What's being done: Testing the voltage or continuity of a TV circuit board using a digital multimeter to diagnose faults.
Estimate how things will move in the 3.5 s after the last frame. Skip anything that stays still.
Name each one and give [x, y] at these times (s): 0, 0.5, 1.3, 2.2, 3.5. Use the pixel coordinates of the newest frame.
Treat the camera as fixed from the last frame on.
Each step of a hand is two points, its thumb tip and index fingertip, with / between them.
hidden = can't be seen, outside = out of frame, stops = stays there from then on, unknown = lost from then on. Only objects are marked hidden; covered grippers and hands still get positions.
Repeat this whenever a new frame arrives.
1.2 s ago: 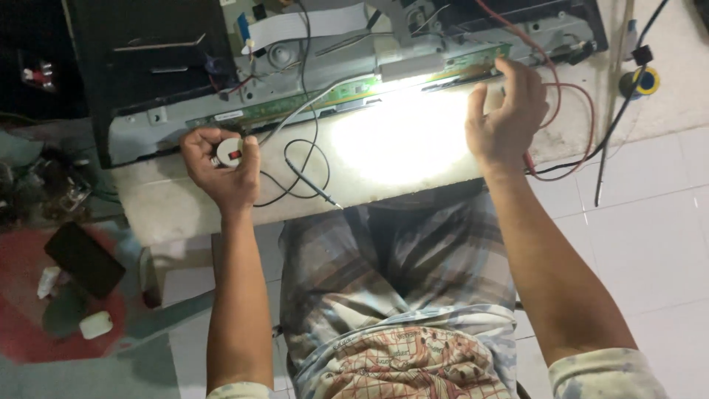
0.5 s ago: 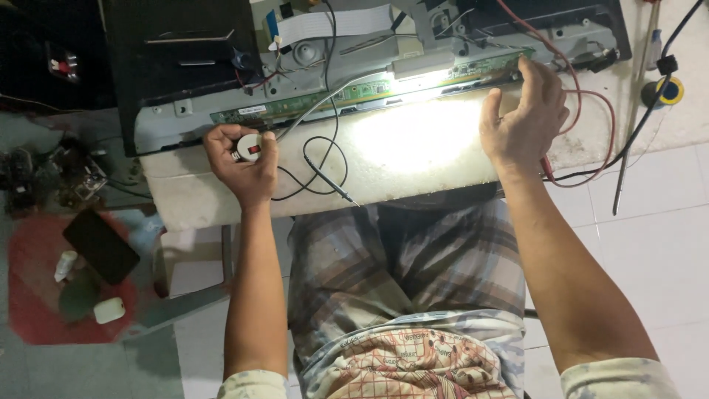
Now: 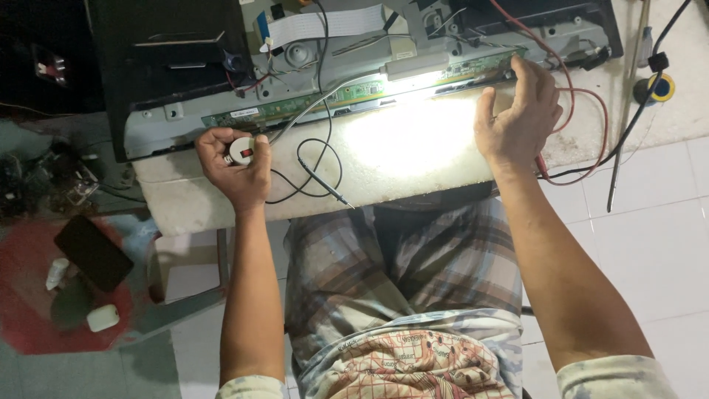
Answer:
white gooseneck LED lamp with red switch: [335, 90] [336, 87] [335, 89] [315, 76] [298, 91]
left hand: [258, 137]/[233, 138] [257, 137]/[232, 137] [258, 138]/[232, 137] [228, 103]/[197, 94] [205, 131]/[186, 143]
right hand: [492, 90]/[514, 60] [491, 90]/[513, 61] [492, 89]/[512, 61] [447, 84]/[440, 57] [407, 83]/[405, 67]

